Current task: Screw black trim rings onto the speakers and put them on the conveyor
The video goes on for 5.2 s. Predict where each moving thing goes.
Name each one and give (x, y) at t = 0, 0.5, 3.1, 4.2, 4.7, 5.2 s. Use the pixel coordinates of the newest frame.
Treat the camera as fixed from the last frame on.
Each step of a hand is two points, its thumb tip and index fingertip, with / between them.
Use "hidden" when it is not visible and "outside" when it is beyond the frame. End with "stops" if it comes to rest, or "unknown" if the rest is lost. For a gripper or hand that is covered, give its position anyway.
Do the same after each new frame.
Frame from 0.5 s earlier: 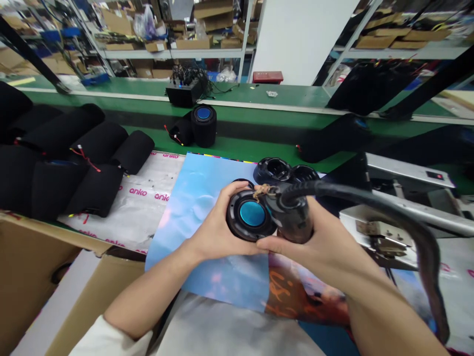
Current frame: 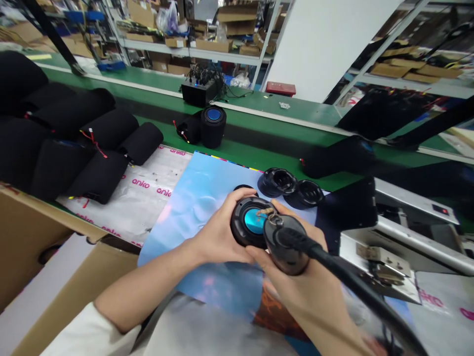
black corded electric screwdriver: (286, 245) (298, 230) hidden hidden hidden hidden
black speaker with cyan end: (253, 222) (256, 222) (350, 274) (349, 266) (342, 262) (346, 266)
black trim ring: (254, 222) (257, 221) (351, 275) (351, 266) (345, 262) (348, 265)
left hand: (271, 271)/(257, 192) (270, 281)/(257, 193) (378, 334)/(352, 245) (386, 329)/(353, 239) (379, 329)/(353, 242) (390, 338)/(352, 243)

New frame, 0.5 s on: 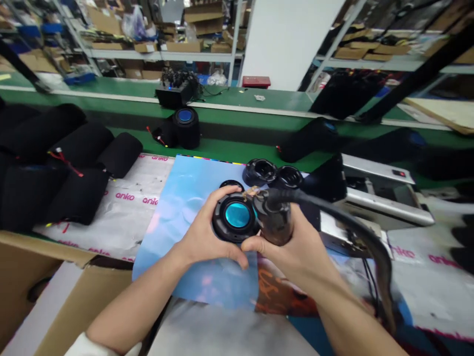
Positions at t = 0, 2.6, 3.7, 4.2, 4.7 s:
black speaker with cyan end: (236, 217) (326, 248) (324, 240) (319, 238) (321, 241)
black trim ring: (237, 216) (327, 248) (326, 240) stops
left hand: (255, 270)/(234, 188) (354, 297)/(325, 221) (360, 290)/(325, 214) (355, 292)/(326, 217) (363, 298)/(325, 219)

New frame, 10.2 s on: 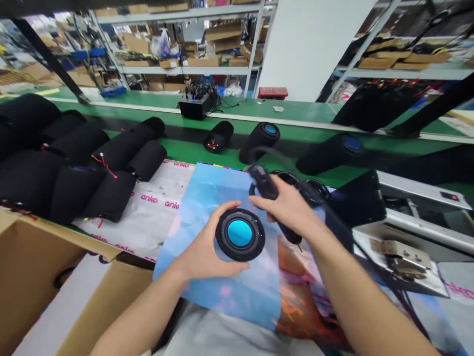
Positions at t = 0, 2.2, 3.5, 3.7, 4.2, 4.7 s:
black corded electric screwdriver: (274, 201) hidden (353, 259) (346, 260) (328, 268) (338, 252)
black trim ring: (257, 192) hidden (289, 244) (288, 245) stops
black speaker with cyan end: (240, 234) (285, 248) stops
left hand: (254, 272)/(236, 203) (299, 292)/(296, 214) (306, 296)/(292, 199) (306, 297)/(294, 199) (300, 296)/(283, 203) (307, 293)/(281, 198)

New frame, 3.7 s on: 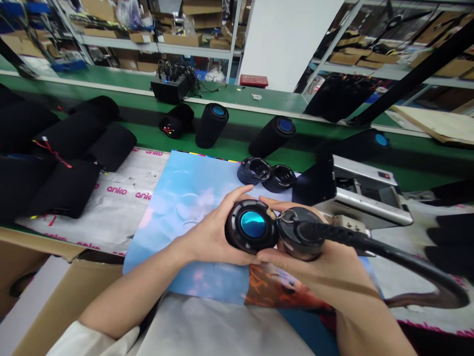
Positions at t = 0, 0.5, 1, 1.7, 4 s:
black corded electric screwdriver: (298, 234) (284, 244) (294, 228) (368, 238) hidden
black trim ring: (253, 226) (250, 224) (250, 226) (250, 222) (316, 237)
black speaker with cyan end: (250, 227) (248, 225) (249, 227) (250, 223) (316, 238)
left hand: (264, 271)/(258, 183) (260, 271)/(249, 188) (266, 268)/(247, 183) (270, 257)/(257, 196) (339, 279)/(326, 212)
right hand: (255, 246)/(263, 207) (258, 242)/(261, 221) (255, 241)/(258, 214) (344, 251)/(321, 216) unknown

